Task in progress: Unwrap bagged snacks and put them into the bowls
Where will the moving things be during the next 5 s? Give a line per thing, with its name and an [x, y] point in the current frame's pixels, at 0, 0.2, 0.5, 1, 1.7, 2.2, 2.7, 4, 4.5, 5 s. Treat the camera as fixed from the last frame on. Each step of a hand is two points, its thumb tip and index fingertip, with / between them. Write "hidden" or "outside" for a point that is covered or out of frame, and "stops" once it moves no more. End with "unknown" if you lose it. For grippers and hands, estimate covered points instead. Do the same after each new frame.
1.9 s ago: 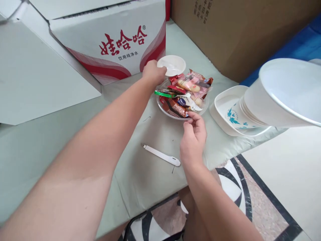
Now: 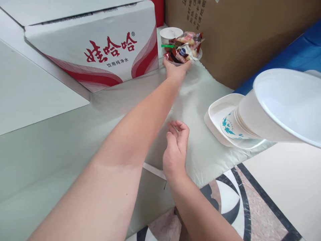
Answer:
clear bowl of assorted snacks: [184, 51] [184, 59] stops
pink scalloped plastic bowl: outside outside outside outside outside hidden outside [143, 135] stops
clear plastic wrap: hidden hidden hidden hidden hidden hidden outside [76, 125] outside outside
left hand: [187, 62]/[168, 56] [185, 67]/[177, 64] [102, 152]/[92, 155] outside outside outside outside outside outside outside
right hand: [169, 134]/[174, 124] [165, 135]/[170, 125] [136, 157]/[145, 143] [51, 225]/[47, 212] unknown

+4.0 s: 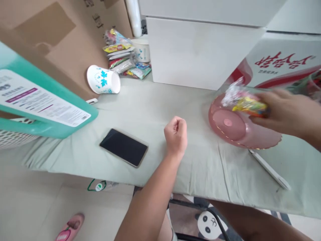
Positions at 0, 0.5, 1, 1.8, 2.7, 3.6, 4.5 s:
pink scalloped plastic bowl: [241, 124] [241, 124] [241, 124] [241, 124] [239, 115] [253, 109] [253, 109]
white paper cup with blue print: [103, 80] [103, 80] [102, 83] [151, 82] [215, 107] [199, 97] [202, 99]
bundle of yellow and red snack bars: [249, 106] [105, 126] [96, 126] [103, 124] [227, 121] [192, 112] [274, 193]
clear plastic wrap: [237, 96] [119, 113] [116, 115] [121, 111] [195, 98] [174, 93] [228, 177]
left hand: [183, 121]/[182, 130] [127, 113]/[129, 110] [122, 115]/[122, 114] [129, 112]/[130, 110] [204, 116]/[194, 108] [182, 109]/[177, 104] [232, 186]/[223, 157]
right hand: [240, 120]/[250, 100] [131, 99]/[137, 106] [108, 93]/[88, 78] [152, 96]/[155, 97] [244, 142]/[240, 142] [203, 110]/[193, 107] [239, 159]/[232, 153]

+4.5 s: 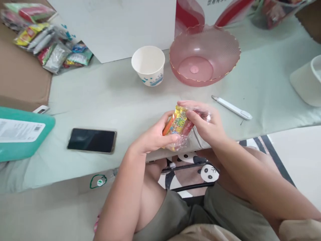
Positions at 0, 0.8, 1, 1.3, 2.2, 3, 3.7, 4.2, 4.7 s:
bundle of yellow and red snack bars: [180, 125] [189, 119] [183, 118] [173, 108] [182, 106] [176, 105] [160, 103] [156, 103] [176, 106]
clear plastic wrap: [182, 131] [190, 123] [184, 115] [175, 106] [185, 102] [179, 100] [159, 99] [156, 101] [179, 102]
white utility knife: [232, 108] [232, 108] [232, 108] [225, 104] [218, 121] [196, 128] [184, 135] [191, 126] [213, 108]
left hand: [183, 137]/[181, 116] [189, 125]/[193, 109] [184, 121]/[184, 108] [171, 118]/[172, 100] [187, 122]/[187, 105] [184, 122]/[178, 104] [166, 110]/[152, 96] [153, 104]/[143, 94] [177, 113]/[172, 101]
right hand: [185, 111]/[179, 107] [194, 120]/[188, 103] [200, 113]/[196, 100] [219, 108]/[222, 101] [210, 103]/[203, 117] [187, 111]/[185, 128] [175, 128]/[180, 142] [187, 128]/[194, 135] [203, 112]/[200, 107]

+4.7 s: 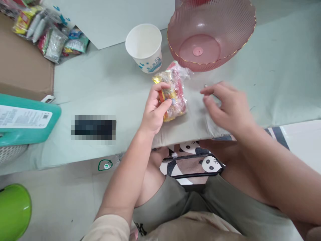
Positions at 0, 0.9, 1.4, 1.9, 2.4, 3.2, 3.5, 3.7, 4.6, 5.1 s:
bundle of yellow and red snack bars: [171, 94] [176, 111] [182, 115] [180, 95] [185, 92] [180, 109] [180, 110] [178, 110] [216, 94] outside
clear plastic wrap: [174, 89] [170, 127] [185, 112] [184, 90] [186, 85] [155, 90] [131, 99] [120, 97] [142, 100] [144, 100]
left hand: [171, 100]/[167, 88] [181, 122]/[174, 88] [180, 128]/[181, 91] [186, 105]/[170, 88] [185, 104]/[176, 109] [115, 75]/[121, 87] [66, 56]/[79, 76] [42, 56]/[52, 73] [90, 83]/[90, 90] [101, 81]/[100, 89]
right hand: [202, 100]/[199, 95] [193, 105]/[192, 85] [216, 78]/[210, 90] [181, 102]/[173, 96] [185, 97]/[179, 92] [193, 93]/[170, 101] [188, 91]/[165, 100] [184, 94]/[163, 102] [200, 101]/[195, 93] [201, 29]/outside

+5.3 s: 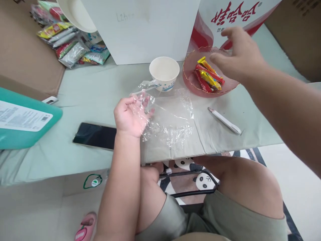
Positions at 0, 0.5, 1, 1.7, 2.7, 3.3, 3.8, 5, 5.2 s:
clear plastic wrap: [166, 114] [158, 108] [177, 120] [181, 119] [192, 125] [195, 123] [187, 117] [195, 119] [214, 145]
left hand: [132, 96]/[131, 101] [119, 105]/[136, 116] [135, 100]/[138, 108] [160, 107]/[153, 98] [162, 122]/[158, 106] [168, 135]/[168, 108] [159, 112]/[155, 106] [160, 107]/[158, 110] [164, 104]/[170, 107]
right hand: [208, 60]/[215, 41] [195, 124]/[196, 114] [198, 117]/[200, 117] [212, 116]/[215, 101] [226, 107]/[224, 108] [233, 104]/[231, 108] [214, 120]/[217, 109] [220, 114]/[223, 114] [222, 122]/[219, 119]

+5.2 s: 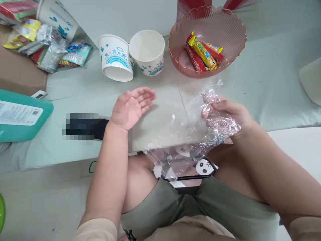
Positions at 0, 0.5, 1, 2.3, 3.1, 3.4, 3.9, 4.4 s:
clear plastic wrap: [198, 134] [176, 107] [172, 113] [179, 108] [174, 120] [178, 125] [180, 127] [187, 113]
left hand: [134, 91]/[151, 93] [169, 108]/[153, 83] [165, 112]/[162, 100] [169, 114]/[165, 108] [166, 113]/[160, 93] [167, 111]/[171, 102] [179, 125]/[183, 111] [172, 109]/[175, 105]
right hand: [207, 108]/[206, 104] [208, 92]/[197, 82] [184, 111]/[186, 90] [185, 110]/[189, 109] [180, 126]/[177, 117] [177, 135]/[181, 135] [176, 129]/[177, 129] [181, 109]/[181, 116]

